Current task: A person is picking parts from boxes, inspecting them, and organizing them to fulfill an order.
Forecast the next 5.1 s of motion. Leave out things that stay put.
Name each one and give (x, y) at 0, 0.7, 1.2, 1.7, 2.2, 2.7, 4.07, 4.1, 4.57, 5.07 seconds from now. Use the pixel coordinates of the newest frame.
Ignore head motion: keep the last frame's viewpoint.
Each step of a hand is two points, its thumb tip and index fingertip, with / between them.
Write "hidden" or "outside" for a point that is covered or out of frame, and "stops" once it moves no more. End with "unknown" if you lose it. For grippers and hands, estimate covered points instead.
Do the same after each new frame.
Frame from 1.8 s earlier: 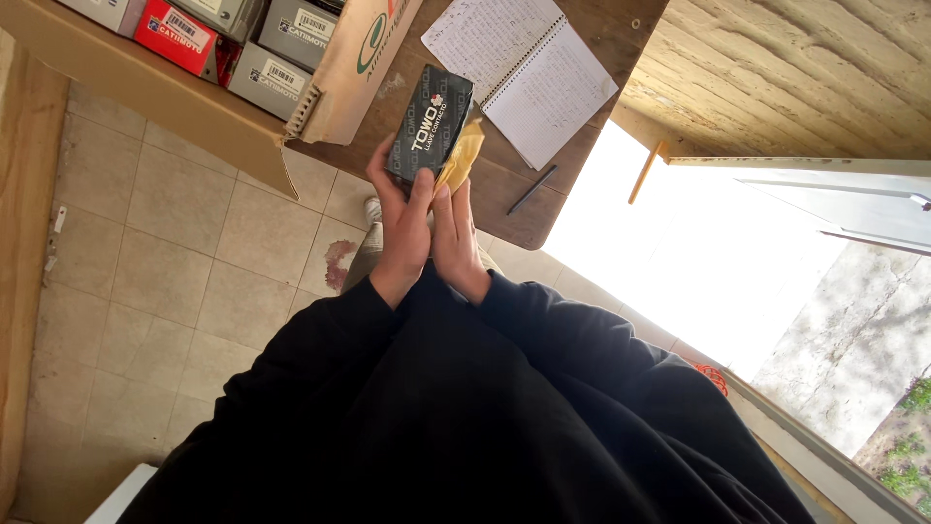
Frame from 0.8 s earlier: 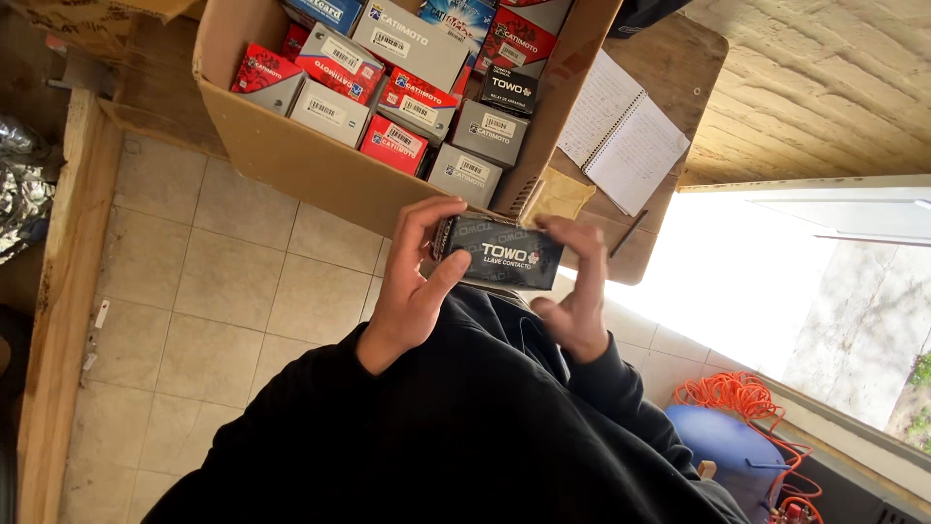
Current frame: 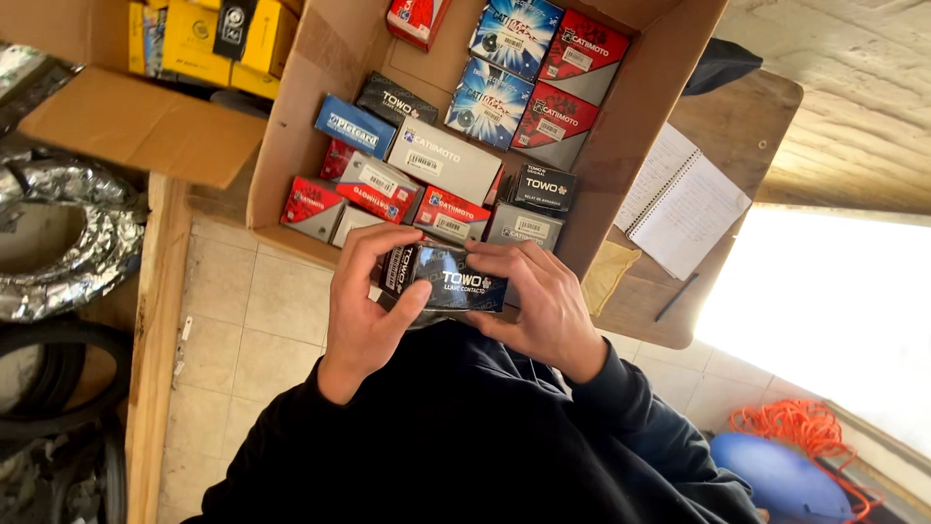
black TOWO ignition switch box: (448, 278) (430, 60) (401, 113) (378, 93) (378, 93) hidden hidden hidden hidden hidden
left hand: (428, 280)/(415, 233) (338, 182)/(354, 183) (335, 179)/(347, 182) (323, 191)/(338, 188) (262, 355)/(279, 358) (334, 348)/(331, 348) (86, 339)/(108, 341) (86, 339)/(108, 341) (179, 372)/(183, 366) (235, 425)/(241, 413)
right hand: (459, 313)/(466, 256) (437, 99)/(459, 49) (403, 133)/(419, 97) (368, 78)/(390, 51) (305, 318)/(342, 326) outside (158, 325)/(164, 316) (166, 328)/(169, 320) (174, 305)/(193, 302) (271, 269)/(282, 267)

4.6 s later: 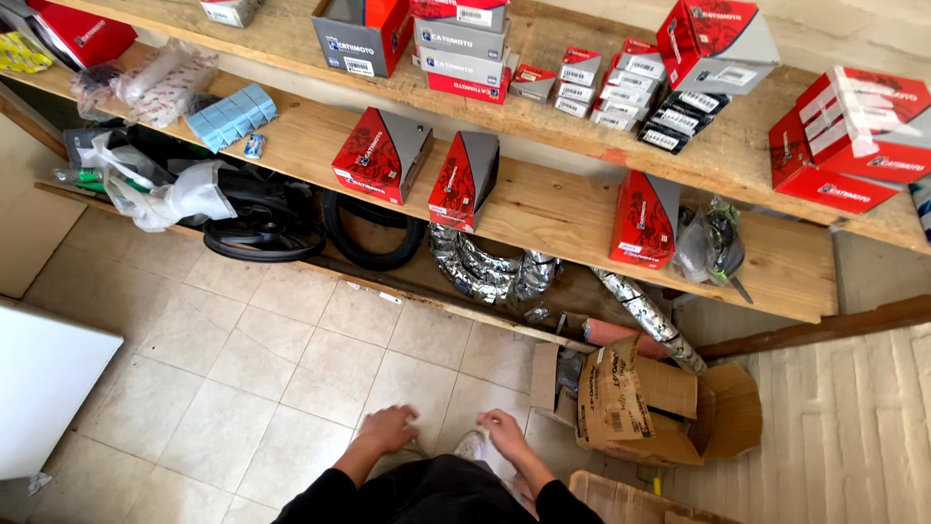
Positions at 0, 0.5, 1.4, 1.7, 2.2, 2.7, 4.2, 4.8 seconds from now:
left hand: (423, 429)/(421, 419) (347, 452)/(352, 446) (248, 505)/(254, 500) (250, 491)/(261, 486) (285, 477)/(289, 473) (342, 450)/(346, 447) (415, 307)/(416, 311) (446, 316)/(444, 318)
right hand: (478, 414)/(478, 426) (493, 477)/(495, 491) unknown

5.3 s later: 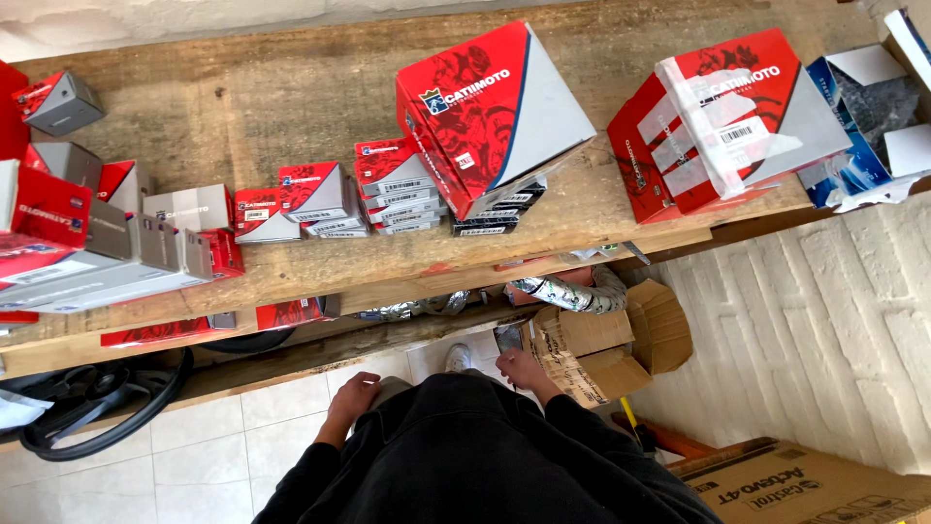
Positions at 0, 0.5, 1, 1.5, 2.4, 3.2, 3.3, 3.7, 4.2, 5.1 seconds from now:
red and grey Catimoto box: (492, 116) (492, 116) (492, 116) (478, 104) (764, 73) (782, 84) (782, 84) (782, 84) (782, 84) hidden
black TOWO horn box: (509, 196) (509, 196) (509, 196) (509, 196) (509, 196) (509, 196) (509, 196) (509, 196) (521, 140) outside
left hand: (384, 383)/(380, 377) (417, 379)/(416, 378) (413, 339)/(418, 357) (475, 342)/(479, 352) (563, 324)/(559, 333) (614, 327)/(596, 332) (598, 328)/(584, 333) (563, 334)/(552, 338) (486, 345)/(482, 350) (579, 519)/outside
right hand: (495, 361)/(497, 364) (501, 353)/(505, 352) (557, 268)/(566, 247) (568, 129)/(529, 101) (786, 129)/(832, 89) (654, 309)/(650, 299) (615, 310)/(609, 300) (573, 277)/(569, 207) (533, 205)/(582, 54) outside

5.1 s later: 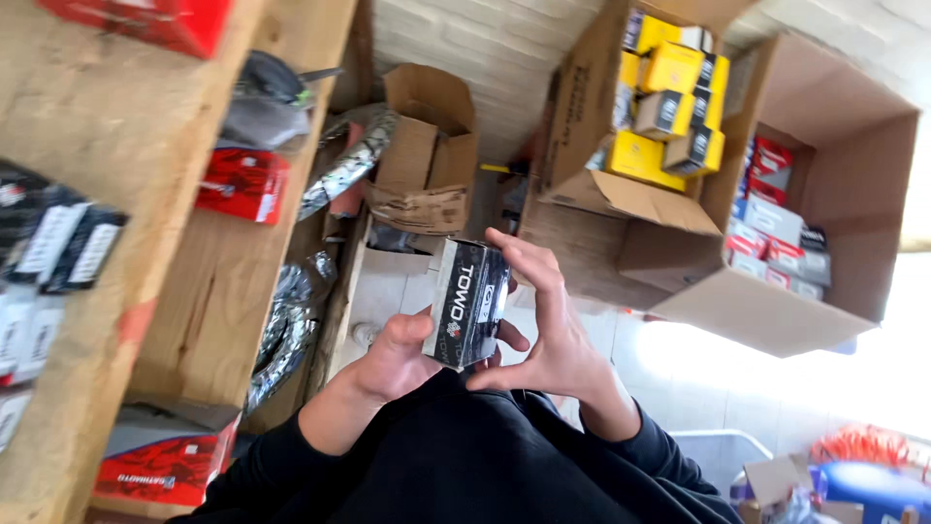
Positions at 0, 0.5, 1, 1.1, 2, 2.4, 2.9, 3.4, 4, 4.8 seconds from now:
black TOWO horn box: (468, 303) (779, 392) (859, 424) (850, 411) outside outside outside outside outside outside
left hand: (437, 324)/(507, 308) (743, 437)/(729, 358) (828, 406)/(833, 387) (843, 393)/(850, 380) outside outside outside outside outside outside
right hand: (468, 391)/(510, 249) (721, 413)/(837, 387) (907, 473)/(918, 440) (862, 455)/(867, 417) outside outside outside/(930, 329) outside outside outside

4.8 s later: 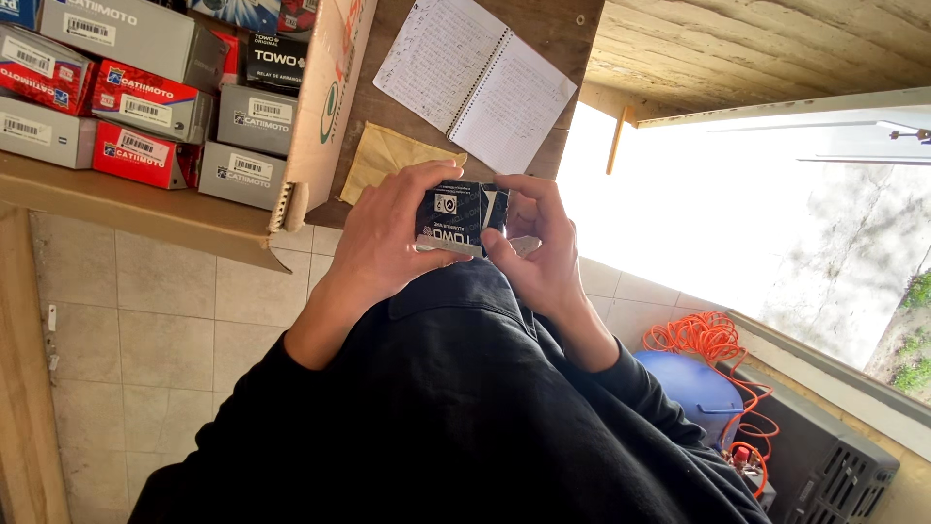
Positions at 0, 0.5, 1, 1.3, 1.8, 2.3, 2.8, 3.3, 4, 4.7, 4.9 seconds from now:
black TOWO horn box: (458, 218) (387, 213) (380, 204) (389, 190) (399, 188) (406, 187) (411, 175) (424, 167) stops
clear plastic bag: hidden hidden hidden hidden (463, 178) (466, 183) (488, 198) (467, 180) (454, 181) (488, 127) (486, 111)
round black horn with metal bracket: hidden hidden hidden hidden (455, 187) (458, 185) (477, 200) (449, 193) (450, 196) (493, 202) (479, 193)
left hand: (472, 256)/(461, 164) (431, 254)/(415, 168) (408, 245)/(406, 156) (404, 230)/(417, 134) (409, 233)/(420, 144) (420, 225)/(404, 158) (431, 223)/(414, 146) (424, 190)/(444, 194) (453, 169)/(422, 190) (448, 121)/(444, 133) (453, 147)/(442, 135)
right hand: (477, 227)/(496, 171) (429, 264)/(434, 206) (449, 213)/(456, 193) (459, 201)/(467, 196) (473, 189)/(483, 194) (505, 167)/(507, 172) (535, 164)/(537, 168) (535, 166)/(536, 169) (501, 156)/(451, 161) (507, 187)/(499, 192) (490, 182)/(490, 185)

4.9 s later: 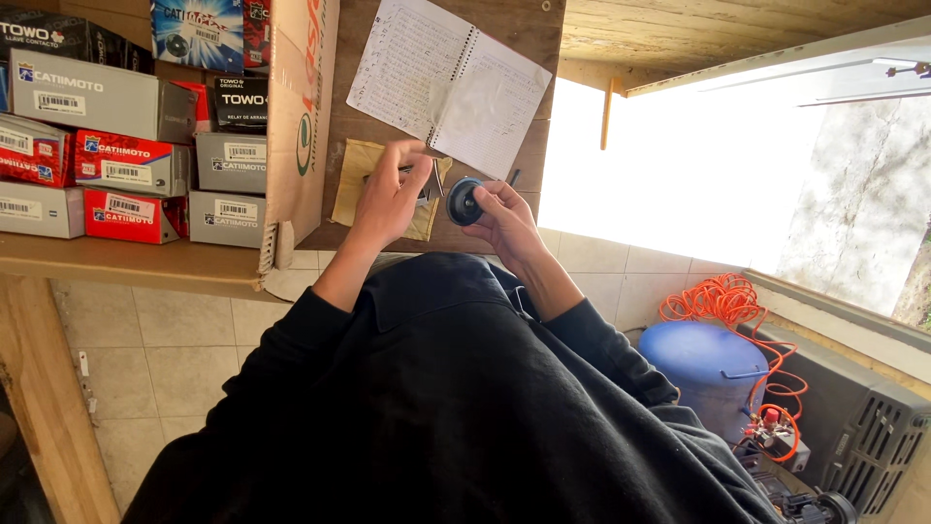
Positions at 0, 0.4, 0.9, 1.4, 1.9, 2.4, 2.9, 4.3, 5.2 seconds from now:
yellow cloth: (358, 182) (358, 182) (387, 203) (406, 235) (450, 213) (441, 222) (418, 185) (413, 194) (442, 218)
round black horn with metal bracket: (465, 201) (394, 206) (400, 192) (392, 185) (402, 180) (411, 184) (461, 212) (435, 217) (400, 184)
left hand: (432, 161)/(421, 149) (404, 193)/(392, 194) (407, 182)/(390, 180) (401, 175)/(387, 171) (387, 182)/(389, 166) (430, 206)/(417, 166) (457, 229)/(437, 196) (414, 192)/(416, 188) (390, 178)/(395, 167)
right hand: (475, 189)/(476, 191) (432, 224)/(429, 207) (423, 242)/(433, 232) (439, 218)/(439, 215) (493, 205)/(489, 210) (484, 222)/(481, 225) (501, 159)/(462, 149) (456, 212)/(462, 209) (492, 143)/(513, 133)

